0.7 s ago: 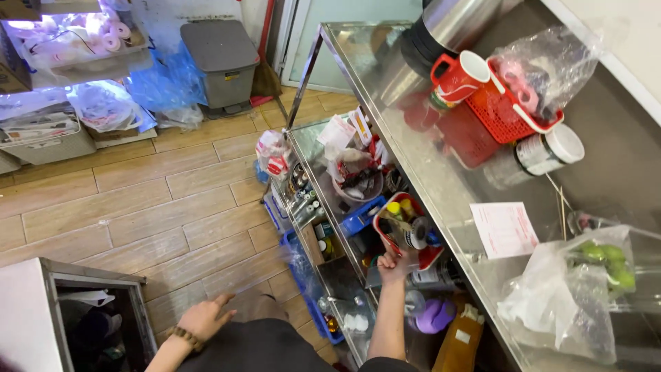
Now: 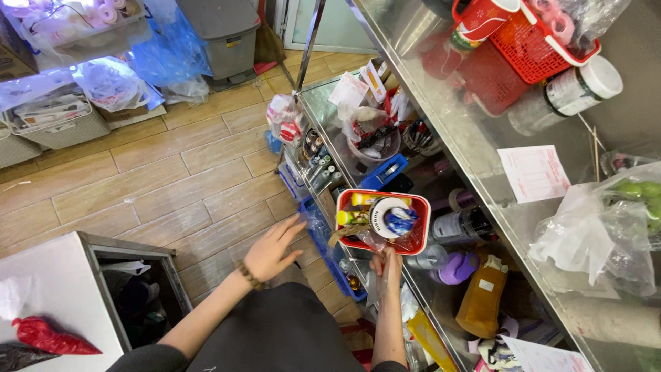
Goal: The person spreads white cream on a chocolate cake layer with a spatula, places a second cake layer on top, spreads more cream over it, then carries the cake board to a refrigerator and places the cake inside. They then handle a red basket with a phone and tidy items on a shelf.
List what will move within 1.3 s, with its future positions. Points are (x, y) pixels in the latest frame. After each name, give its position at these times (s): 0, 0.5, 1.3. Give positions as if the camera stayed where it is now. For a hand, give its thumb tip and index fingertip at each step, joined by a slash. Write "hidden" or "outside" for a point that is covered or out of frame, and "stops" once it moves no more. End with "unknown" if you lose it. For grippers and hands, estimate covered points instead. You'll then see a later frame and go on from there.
small red basket with bottles and ribbon spool: (382, 221) (321, 254) (432, 227)
left hand: (300, 252)/(302, 223) (300, 278)/(288, 235) (239, 319)/(233, 314)
right hand: (387, 246)/(379, 251) (335, 279)/(329, 284) (449, 231)/(439, 237)

